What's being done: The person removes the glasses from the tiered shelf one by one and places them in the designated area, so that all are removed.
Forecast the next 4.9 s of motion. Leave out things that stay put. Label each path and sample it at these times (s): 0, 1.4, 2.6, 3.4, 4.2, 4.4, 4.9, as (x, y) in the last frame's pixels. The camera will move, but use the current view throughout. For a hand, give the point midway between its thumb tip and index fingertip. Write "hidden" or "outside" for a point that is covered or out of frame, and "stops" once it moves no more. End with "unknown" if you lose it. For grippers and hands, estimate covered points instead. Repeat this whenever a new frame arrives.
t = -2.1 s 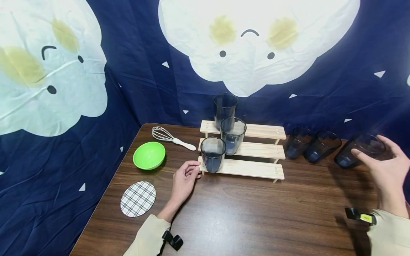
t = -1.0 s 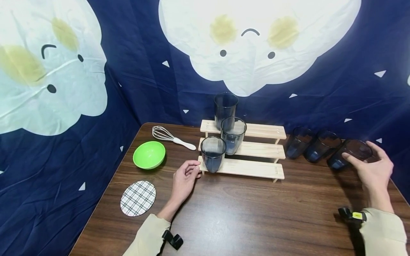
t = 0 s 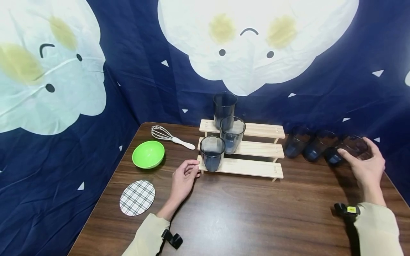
right hand: (348, 144) (357, 141) (357, 131) (315, 127) (288, 121) (281, 120) (264, 117)

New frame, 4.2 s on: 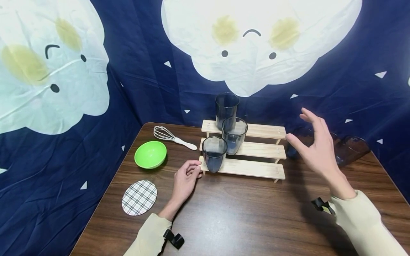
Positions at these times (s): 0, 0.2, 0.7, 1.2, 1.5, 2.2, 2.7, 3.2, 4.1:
right hand: (290, 122) (283, 121) (266, 118) (253, 111) (246, 107) (233, 105) (227, 100) (222, 98) (220, 99)

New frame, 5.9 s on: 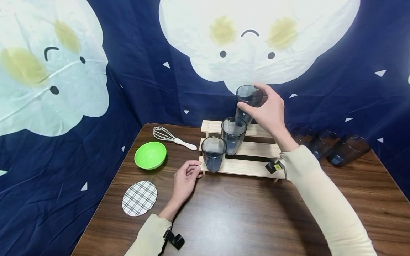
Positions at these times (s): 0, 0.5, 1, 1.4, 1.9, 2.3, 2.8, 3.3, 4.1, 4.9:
dark tinted drinking glass: (247, 105) (258, 108) (265, 113) (270, 119) (275, 129) (284, 135) (292, 141) (299, 148) (305, 158) (305, 162)
right hand: (241, 93) (252, 97) (260, 102) (265, 107) (271, 118) (280, 125) (290, 132) (296, 140) (305, 151) (304, 156)

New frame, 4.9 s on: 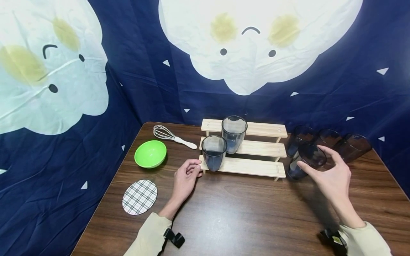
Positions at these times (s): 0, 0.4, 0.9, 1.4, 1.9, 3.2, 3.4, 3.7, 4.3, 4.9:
right hand: (305, 155) (305, 156) (304, 154) (304, 153) (305, 153) (304, 148) (298, 146) (288, 145) (268, 141) (251, 136)

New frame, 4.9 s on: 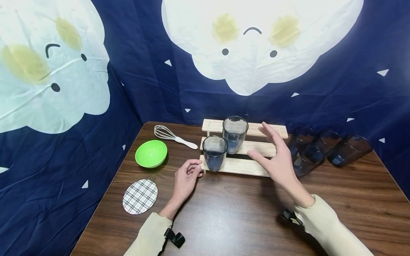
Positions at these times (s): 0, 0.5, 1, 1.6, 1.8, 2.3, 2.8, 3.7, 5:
dark tinted drinking glass: (235, 134) (235, 134) (235, 134) (235, 134) (235, 134) (235, 134) (237, 135) (249, 140) (277, 160)
right hand: (251, 137) (245, 132) (239, 128) (231, 125) (228, 125) (227, 126) (229, 126) (243, 130) (272, 152)

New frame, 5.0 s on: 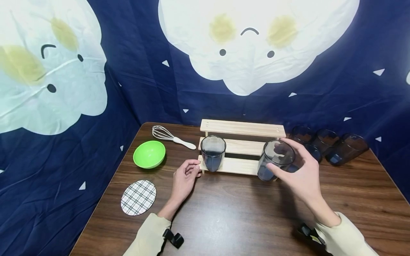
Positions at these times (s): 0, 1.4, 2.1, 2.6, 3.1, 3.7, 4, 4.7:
dark tinted drinking glass: (275, 160) (319, 174) (339, 170) (340, 168) (336, 166) (332, 165) stops
right hand: (270, 152) (319, 166) (339, 161) (341, 160) (334, 160) stops

